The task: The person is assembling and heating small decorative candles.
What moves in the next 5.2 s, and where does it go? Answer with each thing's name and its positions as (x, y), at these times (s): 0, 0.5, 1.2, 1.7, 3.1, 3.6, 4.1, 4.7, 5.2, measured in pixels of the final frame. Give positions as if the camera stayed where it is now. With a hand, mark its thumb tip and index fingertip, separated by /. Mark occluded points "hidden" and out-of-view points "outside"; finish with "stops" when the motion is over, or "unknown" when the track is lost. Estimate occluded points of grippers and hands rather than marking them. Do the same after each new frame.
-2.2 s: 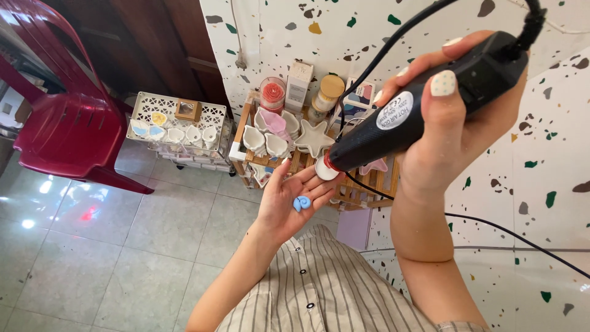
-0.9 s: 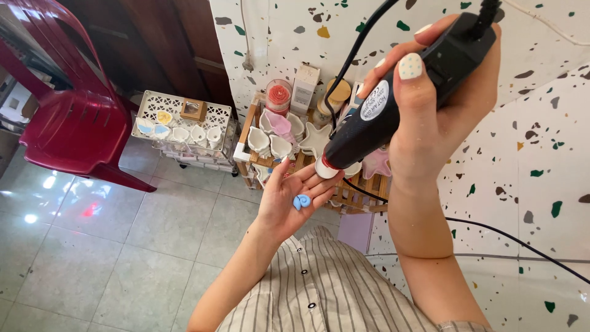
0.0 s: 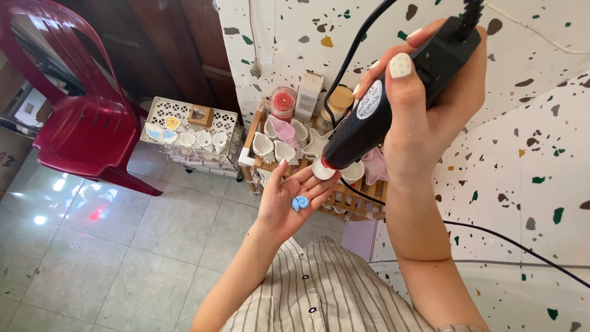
black hot air gun: (396, 101) (394, 97) (395, 95) (396, 95) (387, 160) stops
blue spiral wax shell: (302, 201) (302, 199) (301, 200) (302, 201) (300, 202) (299, 197) (321, 162) stops
left hand: (286, 160)/(327, 160) (283, 158)/(326, 158) (282, 158)/(325, 158) (284, 159)/(325, 159) (268, 161)/(319, 158) stops
right hand: (403, 57)/(413, 57) (398, 52)/(410, 51) (411, 55)/(415, 48) (411, 52)/(416, 48) (396, 174)/(391, 175) (305, 211)/(300, 191) (326, 171)/(325, 154) (328, 162)/(319, 156) (328, 185)/(331, 171)

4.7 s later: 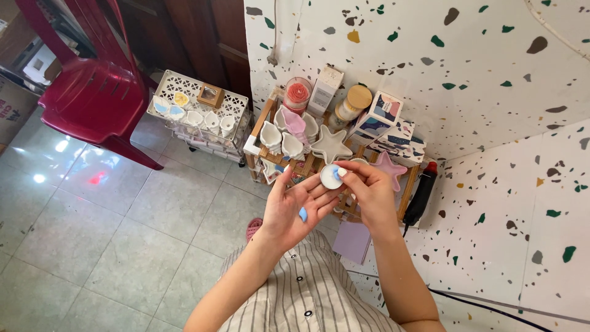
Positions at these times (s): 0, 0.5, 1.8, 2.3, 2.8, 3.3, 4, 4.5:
white tealight candle: (331, 176) (332, 174) (328, 173) (328, 174) (326, 174) (321, 176) (238, 214) outside
blue spiral wax shell: (336, 173) (337, 171) (333, 169) (333, 171) (331, 172) (326, 174) (243, 210) outside
small blue wax piece: (302, 214) (304, 212) (327, 177) (323, 176) (322, 174) (317, 176) (232, 218) outside
left hand: (288, 166)/(334, 170) (285, 163)/(334, 166) (284, 170)/(331, 169) (285, 172)/(331, 171) (282, 172)/(328, 169) (276, 176)/(323, 171) (196, 221)/(240, 205) outside
right hand: (345, 172)/(336, 164) (341, 196)/(346, 182) (327, 184)/(333, 173) (325, 186)/(329, 174) (322, 193)/(323, 173) (318, 194)/(318, 176) (248, 230)/(239, 160) outside

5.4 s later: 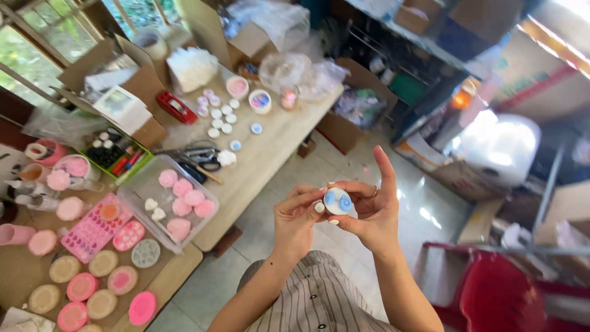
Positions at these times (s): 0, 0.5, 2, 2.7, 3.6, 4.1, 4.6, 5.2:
white tealight candle: (337, 201) (302, 90) hidden (260, 104) stops
blue spiral wax shell: (344, 204) (306, 85) hidden (239, 63) stops
small blue wax piece: (331, 197) (296, 82) hidden (234, 62) stops
white tealight candle: (230, 118) (230, 118) (230, 118) (232, 118) (227, 122) (229, 118) (228, 122) (231, 104)
left hand: (321, 206)/(321, 191) (273, 101)/(282, 95) (213, 242)/(228, 240) (221, 98)/(227, 95) (210, 94)/(222, 93) (212, 92)/(222, 89) (212, 97)/(222, 93) (209, 82)/(222, 76)
right hand: (330, 218)/(377, 149) (301, 103)/(324, 48) (239, 105)/(239, 94) (225, 97)/(223, 85) (259, 88)/(262, 88) (263, 91)/(263, 92) (260, 90)/(256, 90) (248, 69)/(247, 72)

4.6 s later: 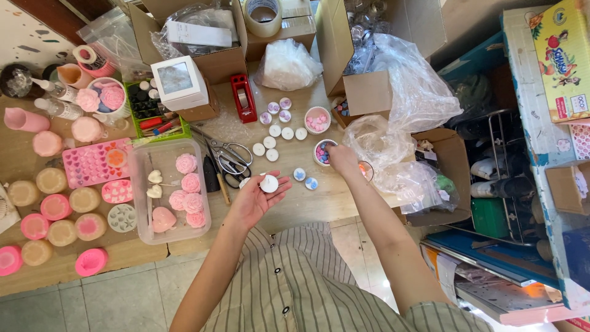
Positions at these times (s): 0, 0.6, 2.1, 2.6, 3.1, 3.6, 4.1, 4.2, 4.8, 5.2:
white tealight candle: (268, 184) (286, 165) (274, 174) (272, 177) (290, 157) (313, 187) outside outside outside outside
blue rounded wax shell: hidden hidden (261, 195) (260, 197) (280, 188) (292, 240) outside outside outside outside
blue wax heart: hidden hidden hidden hidden (312, 180) (307, 229) outside outside outside outside
left hand: (262, 176)/(278, 173) (270, 157)/(292, 154) (253, 161)/(283, 159) (254, 166)/(281, 162) (252, 151)/(295, 141) (259, 192)/(324, 184) outside outside outside outside
right hand: (330, 155)/(326, 150) (328, 158)/(325, 158) (329, 154)/(330, 149) (328, 158)/(328, 151) (324, 181)/(316, 173) (313, 242)/(310, 223) outside outside outside outside

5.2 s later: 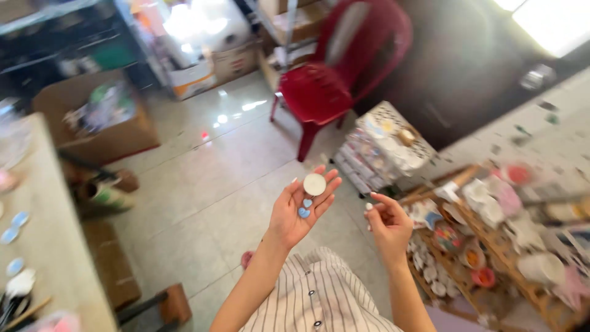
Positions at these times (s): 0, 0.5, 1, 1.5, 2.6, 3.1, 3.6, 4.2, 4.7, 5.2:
black hot air gun: hidden (579, 272) (561, 269) outside outside (506, 184) (411, 173) (473, 180) (545, 200) (552, 198)
white tealight candle: (314, 184) (427, 186) (494, 181) (516, 179) (467, 183) (367, 209) (347, 226) (367, 218) (382, 210) (384, 207)
blue rounded wax shell: (303, 213) (413, 205) (471, 197) (490, 200) (451, 214) (371, 240) (351, 261) (370, 257) (380, 249) (380, 246)
blue wax heart: (307, 203) (416, 198) (476, 192) (495, 193) (454, 205) (369, 232) (349, 252) (368, 246) (379, 238) (380, 234)
left hand: (298, 181)/(322, 168) (417, 178)/(436, 178) (469, 161)/(503, 172) (482, 158)/(518, 170) (428, 174)/(465, 172) (333, 225)/(361, 198) (312, 249)/(338, 215) (328, 236)/(361, 207) (342, 223)/(376, 196) (340, 218)/(378, 195)
right hand: (370, 206)/(374, 194) (522, 258)/(513, 255) (567, 292)/(554, 279) outside outside unknown

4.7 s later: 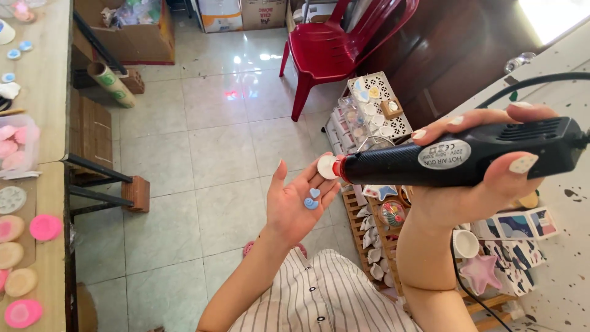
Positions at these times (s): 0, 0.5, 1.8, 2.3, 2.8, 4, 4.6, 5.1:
black hot air gun: (456, 159) (463, 157) (458, 142) (459, 137) (451, 131) (442, 114) (446, 116) (449, 117)
white tealight candle: (328, 167) (332, 166) (339, 171) stops
left hand: (281, 160)/(330, 155) (282, 157)/(334, 156) (289, 159)/(341, 163) stops
right hand: (523, 160)/(510, 118) (530, 157)/(519, 113) (503, 139)/(505, 99) (513, 123)/(504, 94) (506, 111)/(495, 90) (488, 76)/(473, 66) (492, 82)/(479, 67) (497, 83)/(481, 68)

